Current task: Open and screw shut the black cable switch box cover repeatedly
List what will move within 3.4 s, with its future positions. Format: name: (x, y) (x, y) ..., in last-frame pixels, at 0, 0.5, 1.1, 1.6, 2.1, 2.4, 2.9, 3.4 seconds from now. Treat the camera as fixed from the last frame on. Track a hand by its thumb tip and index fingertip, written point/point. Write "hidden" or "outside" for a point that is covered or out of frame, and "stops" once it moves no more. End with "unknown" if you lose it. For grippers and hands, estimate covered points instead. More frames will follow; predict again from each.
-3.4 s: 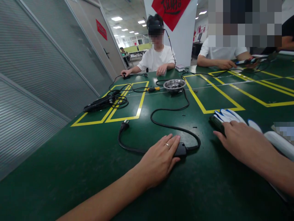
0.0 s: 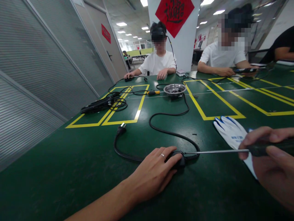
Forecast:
black switch box top cover: (177, 157) (177, 158) (173, 158) (171, 158) (172, 158) (172, 158) (172, 158) (179, 157)
black switch box bottom shell: (180, 165) (178, 166) (174, 166) (173, 165) (174, 166) (173, 166) (173, 167) (181, 164)
long screwdriver with dark green handle: (250, 150) (251, 147) (251, 134) (245, 141) (226, 149) (223, 150) (231, 151) (244, 144)
small black screw: (194, 134) (194, 134) (195, 134) (179, 145) (165, 158) (164, 159) hidden hidden
left hand: (173, 171)/(182, 157) (178, 171)/(187, 155) (172, 173)/(177, 151) (168, 172)/(169, 153) (169, 174)/(169, 153) (168, 174)/(169, 153) (169, 176)/(171, 152) (173, 170)/(183, 159)
right hand: (262, 148)/(274, 140) (266, 143)/(281, 137) (255, 127)/(264, 124) (264, 136)/(273, 132) (237, 145)/(238, 140) (235, 149)/(235, 142) (250, 144)/(261, 128) (256, 136)/(277, 111)

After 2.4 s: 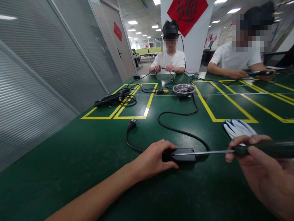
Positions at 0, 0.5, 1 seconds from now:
black switch box top cover: (181, 154) (182, 154) (189, 154)
black switch box bottom shell: (183, 162) (183, 162) (191, 161)
long screwdriver with dark green handle: (237, 150) (246, 152) (261, 146)
left hand: (178, 168)/(179, 149) (179, 170)/(181, 148) (183, 166)/(193, 156)
right hand: (250, 150)/(251, 143) (268, 146)/(281, 131) (276, 138)/outside

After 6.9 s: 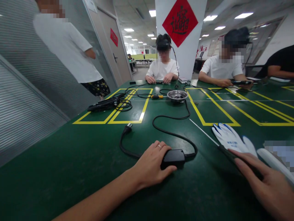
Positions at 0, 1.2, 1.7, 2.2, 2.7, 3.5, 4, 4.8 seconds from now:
black switch box top cover: (174, 157) (139, 126) (169, 149) (194, 144) (201, 128) (188, 127) (194, 130) (194, 130)
black switch box bottom shell: (175, 164) (142, 131) (140, 130) (140, 130) (140, 130) (140, 130) (136, 132) (177, 163)
black power cable with switch circuit board: (187, 156) (147, 125) (139, 129) (144, 125) (138, 126) (130, 121) (122, 118) (141, 125)
long screwdriver with dark green handle: (224, 150) (216, 153) (221, 149) stops
left hand: (176, 168)/(175, 151) (142, 128)/(139, 124) (172, 157)/(167, 145) (150, 134)/(144, 124) (140, 128)/(137, 124) (135, 120)/(132, 120) (126, 116)/(124, 119) (144, 127)/(141, 125)
right hand: (236, 163)/(229, 153) (223, 169)/(222, 156) (211, 175)/(209, 154) (202, 136)/(193, 136) (198, 122)/(195, 123) (187, 130)/(187, 122) (142, 136)/(139, 125) (188, 166)/(184, 145)

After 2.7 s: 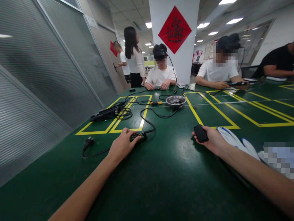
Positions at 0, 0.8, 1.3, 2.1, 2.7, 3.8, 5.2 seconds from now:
black switch box top cover: (200, 133) (188, 133) (193, 136) (193, 136) (193, 136) (193, 135) (170, 165)
black switch box bottom shell: (140, 140) (140, 140) (136, 141) (178, 171) (175, 173) (178, 175) (175, 175)
black power cable with switch circuit board: (138, 135) (131, 131) (123, 127) (141, 135) (181, 165) (184, 166) (184, 165)
left hand: (140, 136)/(137, 133) (135, 129)/(132, 129) (126, 126)/(125, 128) (144, 136)/(141, 133) (175, 182)/(180, 160) (170, 180)/(184, 165) (170, 176)/(174, 155)
right hand: (197, 127)/(194, 128) (187, 136)/(187, 128) (142, 145)/(139, 134) (189, 174)/(184, 152) (196, 169)/(184, 159) (197, 141)/(195, 138) (194, 165)/(186, 159)

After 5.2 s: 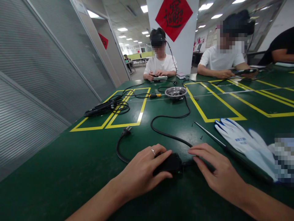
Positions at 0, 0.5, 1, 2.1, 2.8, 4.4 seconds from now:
black switch box top cover: (169, 163) (172, 163) (176, 164) stops
long screwdriver with dark green handle: (228, 149) (228, 149) (228, 149) (225, 110) (245, 124) (233, 134)
left hand: (170, 174)/(174, 152) (174, 175)/(178, 153) (185, 187)/(181, 151) (171, 175)/(180, 161) stops
right hand: (196, 161)/(187, 155) (195, 165)/(187, 164) (194, 164)/(185, 160) (245, 112)/(247, 110) (272, 116)/(290, 106) (251, 119)/(251, 122)

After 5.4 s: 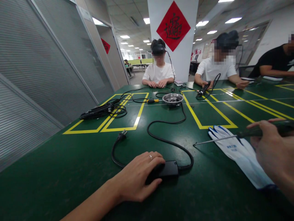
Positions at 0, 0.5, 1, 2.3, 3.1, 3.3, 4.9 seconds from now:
black switch box top cover: (166, 169) (168, 166) (167, 165) (167, 165) (168, 165) (169, 165) (178, 164)
black switch box bottom shell: (168, 177) (169, 174) (168, 172) (168, 172) (169, 172) (170, 172) (178, 170)
black power cable with switch circuit board: (181, 168) (182, 165) (183, 164) (183, 164) (184, 164) stops
long screwdriver with dark green handle: (233, 137) (238, 135) hidden (210, 148) (216, 142) (217, 142) (234, 145)
left hand: (159, 183)/(168, 166) (163, 180)/(166, 167) (154, 155)/(161, 157) (160, 171)/(163, 169) (160, 172)/(162, 171) (159, 169)/(161, 169) (172, 175)/(181, 163)

